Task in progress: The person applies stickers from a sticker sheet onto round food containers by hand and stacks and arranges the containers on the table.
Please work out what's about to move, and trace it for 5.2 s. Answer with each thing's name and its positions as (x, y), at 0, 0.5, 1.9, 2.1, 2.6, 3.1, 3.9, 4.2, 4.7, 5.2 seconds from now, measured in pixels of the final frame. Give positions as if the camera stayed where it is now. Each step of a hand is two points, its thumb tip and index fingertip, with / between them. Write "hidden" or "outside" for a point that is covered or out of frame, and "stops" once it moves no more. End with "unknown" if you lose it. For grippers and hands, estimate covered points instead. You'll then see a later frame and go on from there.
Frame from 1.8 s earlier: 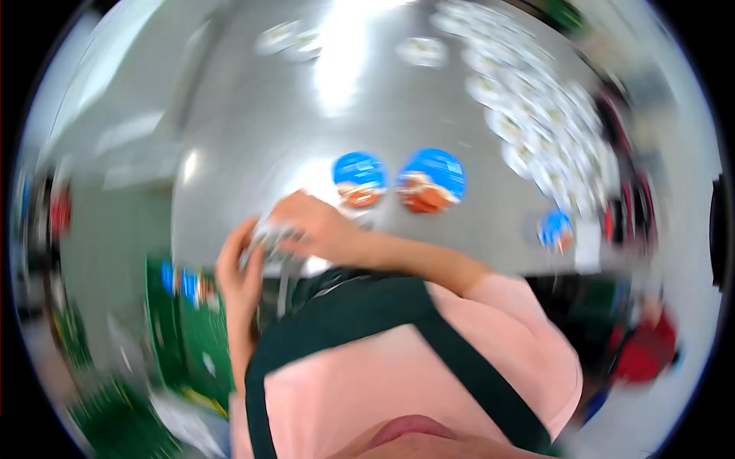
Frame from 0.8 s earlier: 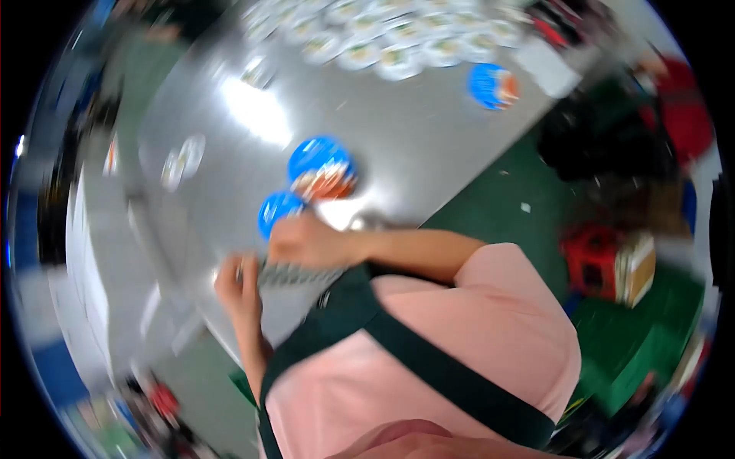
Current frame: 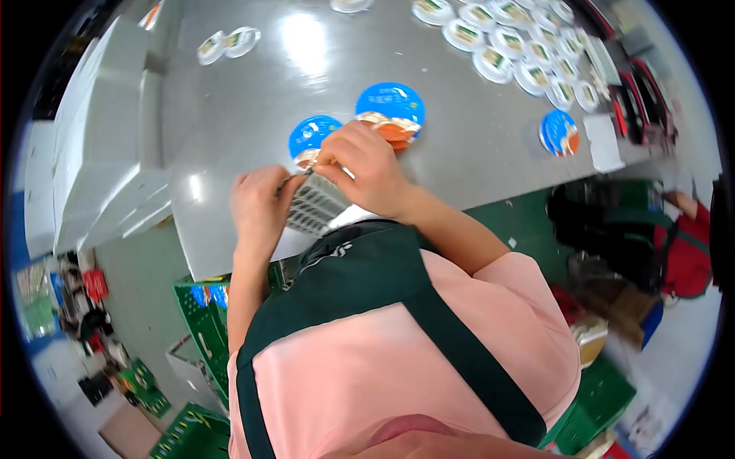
sticker sheet: (315, 204) (332, 198) (272, 238) (276, 237) (297, 221) (300, 211) (289, 215) (288, 218) (283, 218) (282, 210)
blue-lidded round container: (390, 111) (390, 111) (314, 147) (314, 138) (310, 140) (310, 140) (310, 140) (310, 140) hidden hidden
blue-lidded round container: hidden hidden (389, 119) (389, 119) (389, 119) (389, 119) (389, 119) (390, 119) (314, 132) (309, 136)
left hand: (302, 180)/(289, 182) (337, 165)/(329, 156) (237, 225)/(231, 230) (240, 226)/(234, 228) (267, 192)/(259, 199) (260, 187)/(253, 195) (244, 196)/(242, 201) (241, 201)/(239, 205) (239, 197)/(234, 208) (266, 191)/(261, 182)
right hand: (323, 168)/(330, 161) (415, 114)/(420, 116) (335, 140)/(340, 126) (331, 136)/(340, 120) (286, 198)/(283, 175) (416, 114)/(424, 116) (407, 123)/(420, 121) (410, 114)/(431, 103) (331, 124)/(343, 114) (294, 206)/(285, 188)

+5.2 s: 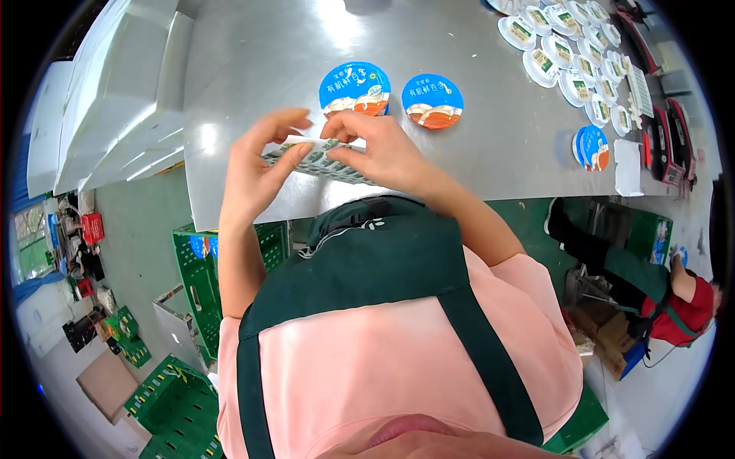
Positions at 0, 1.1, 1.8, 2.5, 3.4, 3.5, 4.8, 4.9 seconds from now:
sticker sheet: (322, 161) (348, 166) (341, 157) (343, 166) (330, 165) (321, 167) (304, 159) (304, 159)
blue-lidded round container: (433, 101) (433, 101) (362, 71) (357, 81) (357, 81) (357, 81) hidden hidden
stack of blue-lidded containers: (355, 96) (355, 96) (355, 96) (355, 96) (355, 96) (355, 96) (215, 211) (205, 254)
blue-lidded round container: hidden hidden (445, 100) (445, 100) (429, 105) (437, 97) (360, 106) (360, 106)
left hand: (309, 136)/(304, 125) (320, 132)/(317, 130) (303, 131)/(300, 128) (329, 130)/(320, 131) (289, 136)/(283, 139) (277, 135)/(272, 138) (207, 226)/(205, 207) (202, 266)/(196, 252)
right hand: (334, 159)/(328, 138) (451, 101)/(458, 97) (389, 62)/(396, 59) (366, 144)/(372, 137) (441, 110)/(454, 105) (452, 99)/(462, 96) (218, 210)/(217, 172) (208, 255)/(198, 220)

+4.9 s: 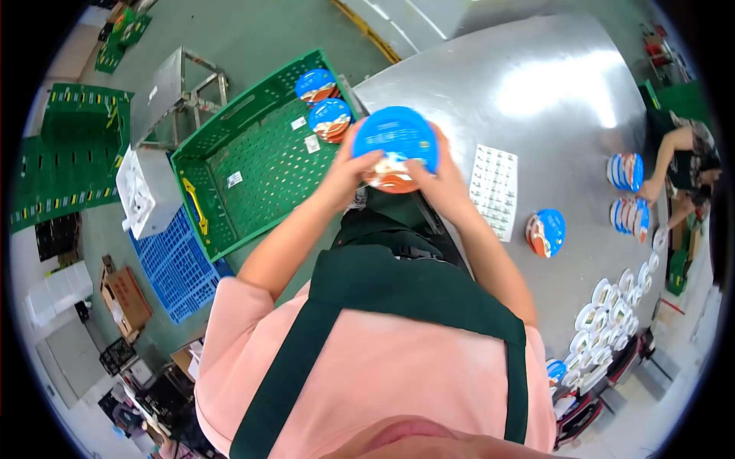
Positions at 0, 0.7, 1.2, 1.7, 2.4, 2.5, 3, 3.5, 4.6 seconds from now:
sticker sheet: (494, 192) (494, 192) (494, 192) (479, 199) (480, 205) stops
stack of blue-lidded containers: (395, 149) (350, 144) (378, 161) stops
stack of blue-lidded containers: (630, 217) (630, 217) (630, 217) (630, 217) (630, 217) (630, 217) (632, 216) (602, 252) (578, 277)
stack of blue-lidded containers: (625, 172) (625, 172) (625, 172) (625, 172) (625, 172) (625, 172) (625, 172) (625, 172) (600, 218)
left hand: (380, 152)/(371, 121) (345, 162)/(345, 150) (376, 144)/(371, 146) (489, 174)/(502, 172) (605, 282)/(612, 282) (599, 289)/(605, 287) (642, 208)/(623, 194) (612, 236)/(599, 235) (605, 214)/(598, 201)
right hand: (408, 162)/(431, 126) (345, 167)/(348, 152) (503, 277)/(506, 271) (532, 299)/(536, 294) (594, 307)/(597, 307) (587, 306)/(592, 307) (639, 251)/(636, 244) (609, 261)/(602, 255) (610, 224)/(602, 215)

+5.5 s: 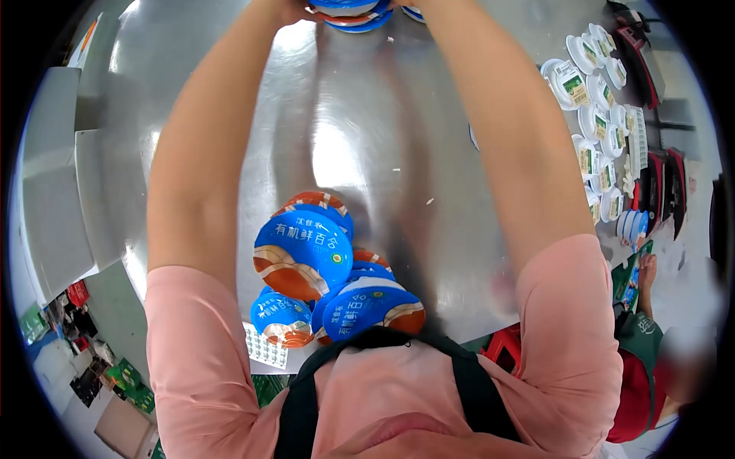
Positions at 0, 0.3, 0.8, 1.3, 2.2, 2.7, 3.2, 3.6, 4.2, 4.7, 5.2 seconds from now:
sticker sheet: (265, 349) (265, 349) (265, 349) (265, 349) (265, 349) (253, 332) (261, 367) (283, 391) (227, 375) (250, 384) (268, 367)
stack of blue-lidded containers: (350, 13) (333, 72) (412, 220) (417, 236) stops
stack of blue-lidded containers: (413, 13) (413, 13) (413, 13) (412, 12) (505, 216) stops
blue-lidded round container: (373, 312) (373, 312) (373, 312) (373, 312) (373, 312) (373, 312) (373, 312) (373, 312) (361, 319) (279, 353) (281, 319)
left hand: outside (322, 63)/(328, 59) (378, 262)/(391, 191) outside (327, 326)/(293, 186) (215, 334)/(198, 319) (238, 373)/(231, 370) (250, 411)/(239, 404) (190, 393)/(186, 388) (216, 398)/(213, 395) (237, 382)/(234, 377)
right hand: outside (333, 61)/(341, 63) (412, 252)/(422, 203) outside (541, 242)/(533, 209) (361, 376)/(379, 374) (280, 399)/(270, 395) (297, 419)/(290, 408) (377, 308)/(408, 284) (303, 350)/(310, 347) (302, 320)/(326, 309)

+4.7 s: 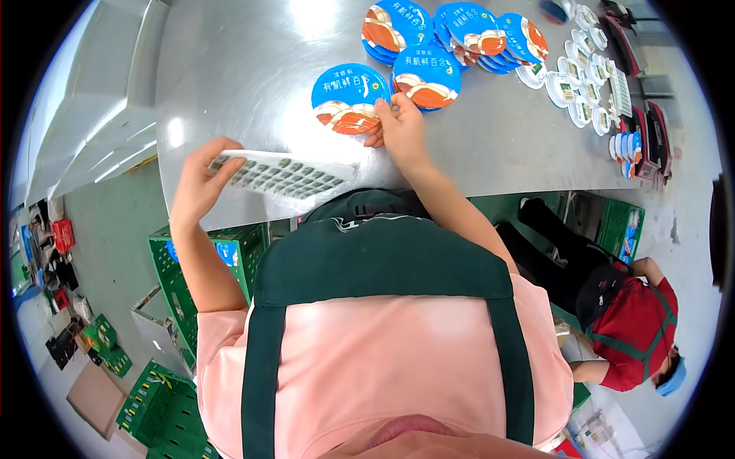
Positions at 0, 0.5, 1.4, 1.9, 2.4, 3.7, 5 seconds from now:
sticker sheet: (281, 174) (312, 154) (319, 157) (315, 153) (326, 159) (353, 145) (329, 146)
blue-lidded round container: (427, 76) (427, 76) (427, 76) (427, 76) (427, 76) (432, 75) (349, 89)
left hand: (240, 161)/(239, 155) (283, 134)/(282, 129) (308, 124)/(300, 124) (303, 113)/(293, 112) (328, 121)/(316, 116) (333, 111)/(319, 110) (309, 109)/(294, 114)
right hand: (374, 101)/(376, 110) (366, 99)/(383, 110) (334, 146)/(336, 133) (381, 106)/(386, 109) (373, 99)/(383, 94) (454, 75)/(484, 65) (358, 135)/(356, 123)

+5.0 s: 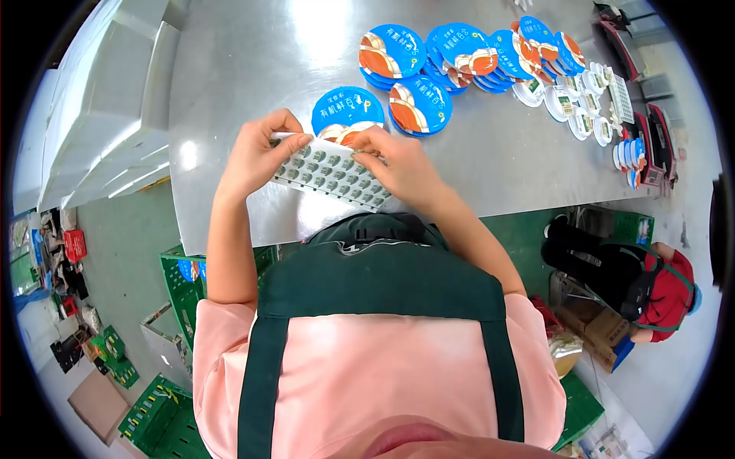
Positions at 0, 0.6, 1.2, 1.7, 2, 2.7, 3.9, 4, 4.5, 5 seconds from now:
sticker sheet: (331, 172) (344, 177) (347, 177) (354, 163) (361, 166) (366, 165) (340, 184) (334, 185) (323, 185) (335, 185)
blue-lidded round container: (420, 103) (420, 103) (420, 103) (420, 103) (420, 103) (419, 102) (354, 98) (350, 107) (344, 114) (348, 115)
left hand: (310, 137)/(296, 142) (324, 148)/(316, 144) (329, 151)/(323, 146) (332, 132)/(316, 136) (342, 137)/(326, 139) (335, 136)/(322, 137) (320, 160)/(308, 157) (315, 164)/(302, 161) (310, 161)/(295, 156) (317, 163)/(306, 157)
right hand: (356, 161)/(354, 149) (369, 119)/(374, 115) (398, 97)/(404, 91) (386, 159)/(386, 137) (400, 163)/(403, 155) (424, 116)/(459, 96) (384, 86)/(394, 68) (378, 97)/(383, 71) (374, 111)/(387, 84) (369, 124)/(380, 128)

